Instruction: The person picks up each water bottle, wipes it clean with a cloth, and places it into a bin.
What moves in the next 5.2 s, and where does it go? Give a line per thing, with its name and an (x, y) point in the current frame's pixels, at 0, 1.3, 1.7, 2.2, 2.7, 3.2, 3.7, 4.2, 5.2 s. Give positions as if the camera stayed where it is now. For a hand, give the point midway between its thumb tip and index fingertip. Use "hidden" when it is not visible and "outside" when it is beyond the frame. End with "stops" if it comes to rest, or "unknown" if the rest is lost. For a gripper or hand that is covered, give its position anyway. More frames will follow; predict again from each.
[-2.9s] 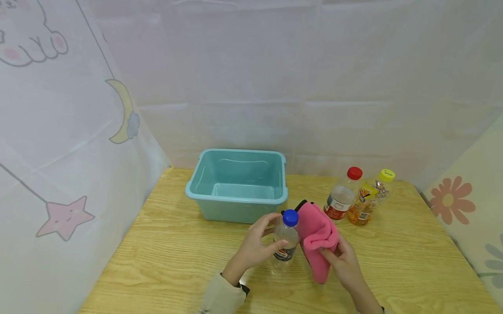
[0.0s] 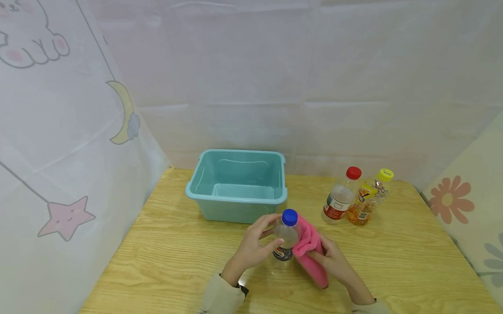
pink cloth with black trim: (310, 248) (315, 245) (317, 237) (316, 235) (311, 233) (309, 236) (309, 238) (308, 242) (307, 250)
right hand: (311, 242) (320, 239) (327, 233) (325, 232) (318, 235) (312, 232) (313, 234) (311, 237) (311, 242)

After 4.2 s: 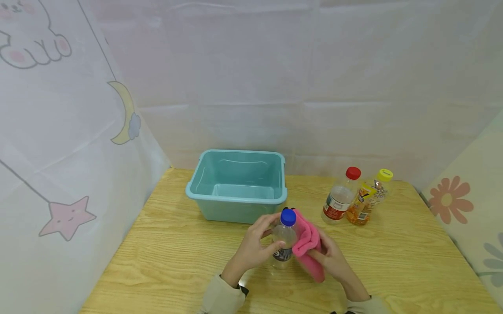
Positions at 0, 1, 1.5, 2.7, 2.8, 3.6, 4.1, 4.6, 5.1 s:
pink cloth with black trim: (307, 242) (307, 250) (311, 247) (312, 230) (312, 229) (310, 229) (309, 233) (308, 237) (306, 244)
right hand: (311, 237) (311, 242) (317, 241) (323, 228) (323, 227) (316, 224) (314, 227) (311, 230) (308, 235)

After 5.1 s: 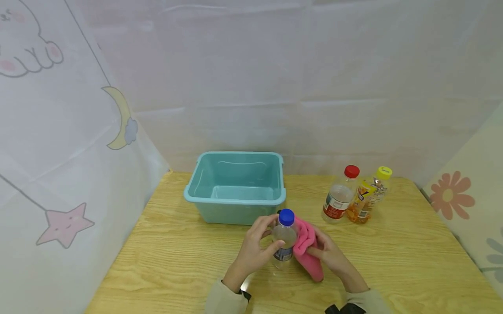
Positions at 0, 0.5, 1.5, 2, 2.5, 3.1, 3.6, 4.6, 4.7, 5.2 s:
clear water bottle with blue cap: (284, 242) (284, 241) (283, 241) (284, 241) (284, 240) (283, 242) (273, 244) (255, 241) (254, 241) (249, 238)
pink cloth with black trim: (306, 245) (310, 246) (343, 254) (344, 257) (338, 262) (340, 263) stops
left hand: (286, 230) (287, 230) (286, 230) (286, 230) (286, 229) (287, 231) (276, 235) (257, 234) (256, 233) (249, 230)
right hand: (308, 236) (315, 238) (352, 248) (355, 254) (339, 259) (332, 265) (329, 265) (303, 211) (301, 207) (291, 194)

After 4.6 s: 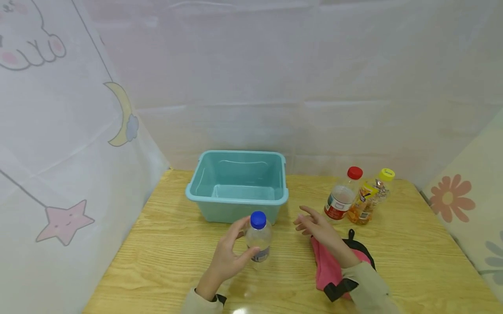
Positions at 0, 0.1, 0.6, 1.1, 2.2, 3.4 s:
clear water bottle with blue cap: (259, 242) (257, 241) (253, 238) (240, 228) (214, 170) (219, 164)
left hand: (261, 234) (260, 233) (253, 230) (237, 220) (205, 158) (219, 154)
right hand: (305, 211) (303, 207) (293, 195) (287, 194) stops

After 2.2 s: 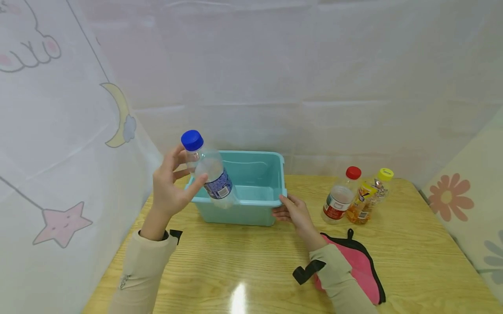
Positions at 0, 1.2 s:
left hand: (202, 159) (217, 155)

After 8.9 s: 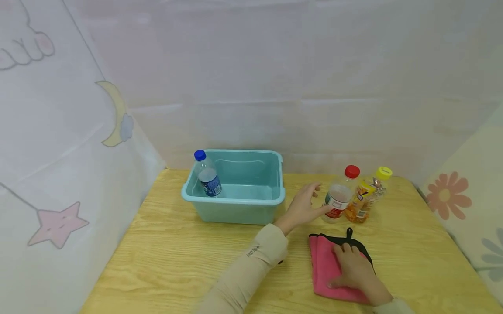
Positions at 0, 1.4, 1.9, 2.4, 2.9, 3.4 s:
pink cloth with black trim: (340, 268) (343, 274) (340, 272) (348, 273) (361, 272) (373, 265)
clear water bottle with red cap: (339, 195) (339, 196) (339, 197) (337, 201) (333, 207) (331, 211)
left hand: (334, 195) (350, 187) (349, 190) (346, 195) (343, 200) (342, 205)
right hand: (335, 269) (341, 277) (345, 272) (352, 267) (370, 266) (382, 257)

